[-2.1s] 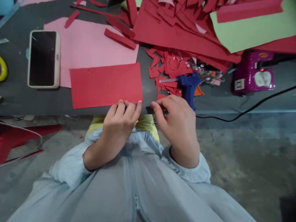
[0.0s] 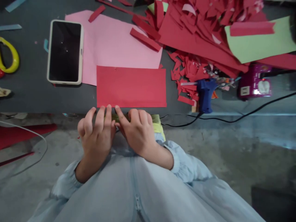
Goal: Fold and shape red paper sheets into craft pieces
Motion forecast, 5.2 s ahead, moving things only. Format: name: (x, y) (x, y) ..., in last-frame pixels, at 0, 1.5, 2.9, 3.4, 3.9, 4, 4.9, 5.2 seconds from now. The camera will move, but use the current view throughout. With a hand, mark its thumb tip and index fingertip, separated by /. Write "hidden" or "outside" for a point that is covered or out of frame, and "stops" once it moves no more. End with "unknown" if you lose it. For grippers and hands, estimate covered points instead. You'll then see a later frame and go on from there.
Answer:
rectangular red paper sheet: (131, 87) (131, 87) (132, 88) (132, 91) stops
left hand: (114, 124)/(114, 107) (111, 122)/(115, 103) (100, 119)/(102, 106) (102, 114)/(107, 103) (101, 120)/(106, 119) (100, 120)/(105, 119) (98, 119)/(103, 118) (98, 119)/(103, 117)
right hand: (118, 121)/(116, 108) (165, 117)/(164, 105) (163, 108)/(163, 101) (156, 109)/(157, 103) (167, 113)/(158, 113) (167, 115)/(158, 114) (167, 118)/(158, 115) (167, 118)/(158, 115)

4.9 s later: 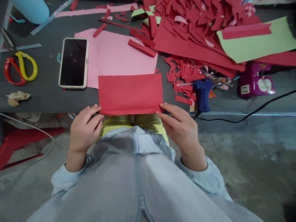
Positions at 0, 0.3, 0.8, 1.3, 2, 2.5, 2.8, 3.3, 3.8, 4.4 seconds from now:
rectangular red paper sheet: (130, 94) (131, 95) (131, 95) (136, 89) (132, 116) (139, 127) (144, 124) (140, 122) (150, 132) (159, 137)
left hand: (100, 119)/(105, 117) (100, 119)/(105, 117) (101, 117)/(105, 112) (111, 98)/(119, 100) (164, 48)/(151, 58) (162, 88)/(150, 91) (153, 89)/(146, 91) (140, 100)/(135, 99) (147, 111)/(144, 111) (156, 122)/(154, 126)
right hand: (165, 118)/(155, 115) (165, 117)/(156, 115) (163, 117)/(156, 115) (154, 123)/(153, 116) (149, 138)/(149, 138) (160, 123)/(156, 119) (156, 113)/(156, 97) (152, 112)/(145, 110) (158, 119)/(147, 110) (161, 126)/(153, 117)

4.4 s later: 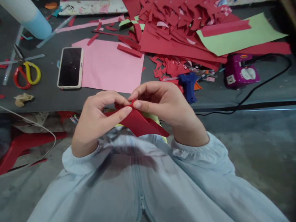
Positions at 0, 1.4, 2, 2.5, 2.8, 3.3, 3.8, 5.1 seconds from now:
rectangular red paper sheet: (136, 121) (137, 121) (136, 121) (135, 120) (135, 119) (134, 119) (132, 122) (132, 125)
left hand: (132, 107)/(131, 111) (131, 101)/(131, 103) (129, 100)/(128, 102) (132, 103)/(131, 107) (132, 103)/(130, 106) (133, 102)/(130, 106) (130, 105)/(127, 104) (128, 102)/(126, 105)
right hand: (129, 105)/(129, 103) (130, 102)/(133, 102) (129, 103)/(134, 101) (129, 104)/(132, 101) (130, 101)/(133, 98) (131, 101)/(134, 98) (130, 102)/(133, 102) (130, 102)/(132, 101)

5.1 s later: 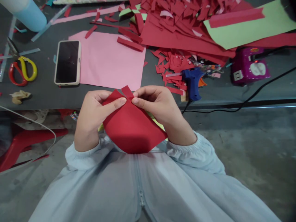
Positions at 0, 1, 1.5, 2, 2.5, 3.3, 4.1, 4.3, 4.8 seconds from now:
rectangular red paper sheet: (132, 125) (128, 116) (131, 93) (128, 87) (114, 88) (119, 98) (125, 106) (126, 106) (128, 108)
left hand: (128, 100)/(125, 103) (120, 92)/(116, 85) (110, 93)/(113, 83) (101, 78)/(107, 75) (92, 77)/(93, 73) (105, 80)/(112, 81) (128, 91)/(124, 89) (128, 90)/(125, 89) (128, 88)/(124, 90)
right hand: (130, 100)/(132, 99) (133, 99)/(135, 98) (144, 80)/(144, 86) (136, 75)/(137, 82) (133, 94)/(136, 92) (119, 98)/(125, 98) (131, 90)/(133, 92) (131, 88)/(133, 92) (132, 86)/(133, 92)

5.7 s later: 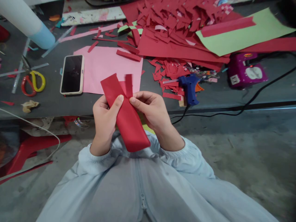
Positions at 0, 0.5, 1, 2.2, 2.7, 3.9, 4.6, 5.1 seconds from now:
rectangular red paper sheet: (127, 114) (126, 110) (127, 111) (123, 101) (121, 101) (120, 100) (118, 99) (116, 98)
left hand: (123, 94)/(121, 99) (128, 98)/(124, 98) (126, 97)/(123, 98) (129, 100)/(124, 100) (128, 101)/(124, 101) (126, 99)/(121, 101) (124, 97)/(118, 101) (122, 96)/(116, 100)

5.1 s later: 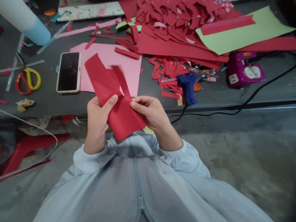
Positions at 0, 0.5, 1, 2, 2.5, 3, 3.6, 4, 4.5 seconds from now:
rectangular red paper sheet: (113, 97) (115, 83) (111, 82) (107, 79) (104, 78) (101, 78) (101, 75) (98, 74) (97, 67)
left hand: (120, 95)/(114, 99) (127, 102)/(120, 99) (126, 99)/(119, 98) (122, 97)/(117, 96) (121, 96)/(115, 96) (120, 96)/(113, 96) (121, 103)/(112, 97) (121, 102)/(111, 96) (123, 101)/(114, 93)
right hand: (129, 103)/(131, 104) (133, 95)/(134, 97) (133, 94)/(135, 96) (132, 98)/(133, 100) (131, 99)/(133, 101) (131, 99)/(133, 101) (133, 98)/(135, 100) stops

